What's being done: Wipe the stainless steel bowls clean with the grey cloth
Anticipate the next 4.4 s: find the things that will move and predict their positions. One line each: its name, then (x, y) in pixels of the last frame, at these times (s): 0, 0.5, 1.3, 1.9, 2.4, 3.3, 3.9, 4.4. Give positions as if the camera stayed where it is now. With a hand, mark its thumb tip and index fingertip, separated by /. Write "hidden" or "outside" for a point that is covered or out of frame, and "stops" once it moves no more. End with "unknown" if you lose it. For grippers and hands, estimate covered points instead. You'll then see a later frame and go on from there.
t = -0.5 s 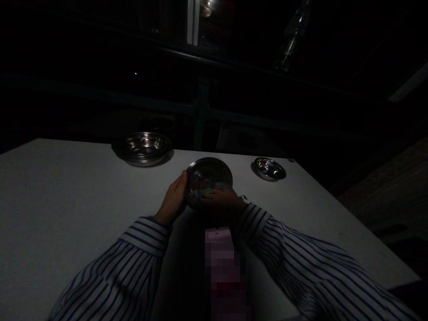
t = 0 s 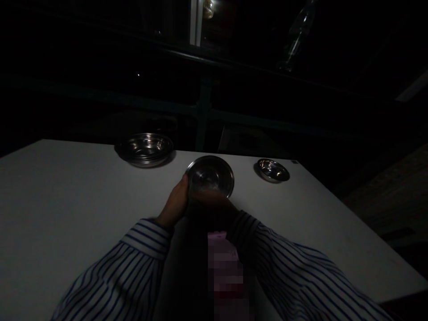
grey cloth: (203, 198) (203, 195) (210, 195) (201, 189) (208, 190) (206, 184) (207, 196) (215, 186)
left hand: (186, 174)/(195, 175) (186, 173)/(196, 178) (186, 171)/(195, 179) (186, 172)/(195, 184) stops
right hand: (197, 202)/(188, 197) (199, 206)/(197, 206) (206, 211)/(199, 207) (203, 195)/(195, 187) (205, 188)/(201, 182) (197, 192)/(192, 190) (200, 200)/(196, 200) (208, 188)/(206, 188)

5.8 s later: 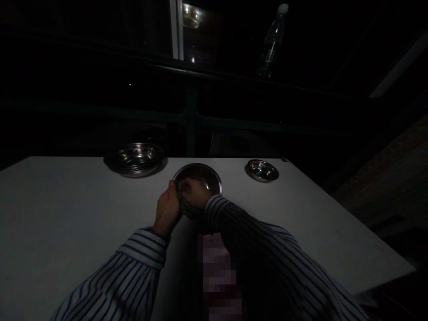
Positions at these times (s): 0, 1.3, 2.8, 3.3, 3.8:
small stainless steel bowl: (197, 188) (199, 189) (199, 195) (201, 199) (201, 203)
grey cloth: (188, 201) (198, 210) (230, 192) (237, 192) (221, 184)
left hand: (174, 180)/(185, 193) (175, 181)/(185, 194) (177, 183)/(187, 192) (188, 197)/(188, 192) (179, 196)/(186, 203)
right hand: (186, 193)/(182, 188) (191, 215)/(189, 211) (231, 178)/(224, 176) (232, 181)/(229, 178) (222, 181)/(213, 175)

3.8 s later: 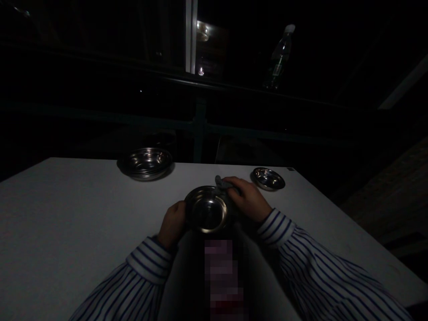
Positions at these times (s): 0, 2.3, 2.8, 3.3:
grey cloth: (227, 192) (200, 213) stops
left hand: (185, 202)/(192, 208) (190, 196)/(196, 199) stops
right hand: (228, 189)/(220, 182) (196, 207)/(196, 207) (198, 209)/(194, 210) (197, 212)/(193, 213)

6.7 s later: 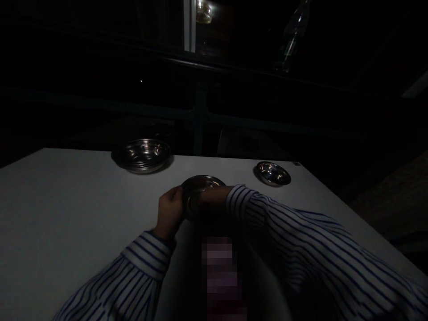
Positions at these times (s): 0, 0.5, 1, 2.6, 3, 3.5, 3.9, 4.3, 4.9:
grey cloth: (203, 203) hidden hidden (196, 189) (201, 197) (207, 207) (202, 205) (196, 198) (197, 195)

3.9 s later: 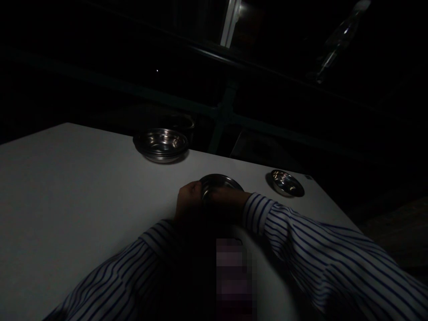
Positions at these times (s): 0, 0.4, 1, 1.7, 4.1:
grey cloth: (215, 202) (210, 194) (210, 192) (211, 190) (208, 195)
right hand: (211, 209)/(206, 209) (211, 198)/(205, 194) unknown

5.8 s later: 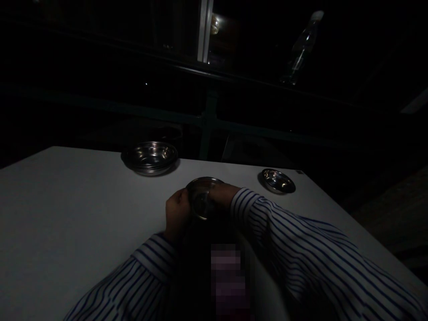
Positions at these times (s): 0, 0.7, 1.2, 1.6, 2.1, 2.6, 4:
grey cloth: hidden hidden (203, 207) (199, 197) (205, 207) (200, 195) (204, 207)

